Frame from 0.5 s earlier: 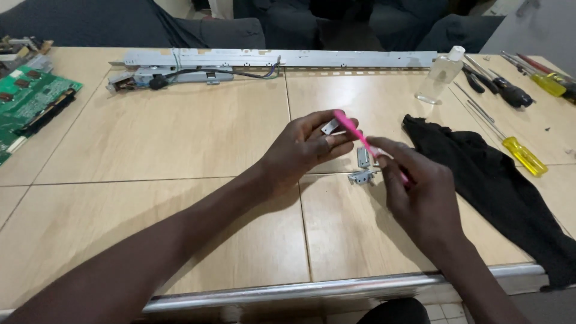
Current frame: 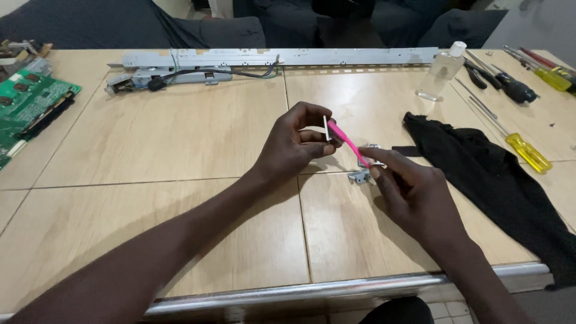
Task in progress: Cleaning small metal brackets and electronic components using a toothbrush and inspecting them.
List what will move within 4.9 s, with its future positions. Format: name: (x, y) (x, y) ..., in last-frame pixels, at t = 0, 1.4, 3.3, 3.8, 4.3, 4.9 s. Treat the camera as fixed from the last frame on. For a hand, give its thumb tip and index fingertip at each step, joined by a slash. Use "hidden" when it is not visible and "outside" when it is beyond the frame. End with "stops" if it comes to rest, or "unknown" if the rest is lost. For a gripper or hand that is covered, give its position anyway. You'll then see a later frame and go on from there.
pink toothbrush: (360, 157) (360, 158) (356, 180) (356, 180) (356, 180) (360, 165)
small metal bracket with holes: (326, 129) (331, 131) (323, 136) (325, 136) (309, 114) (300, 111)
left hand: (337, 148)/(332, 118) (337, 136)/(341, 121) (325, 142)/(326, 126) (326, 143)/(327, 127) (312, 119)/(310, 108) (311, 118)/(310, 116)

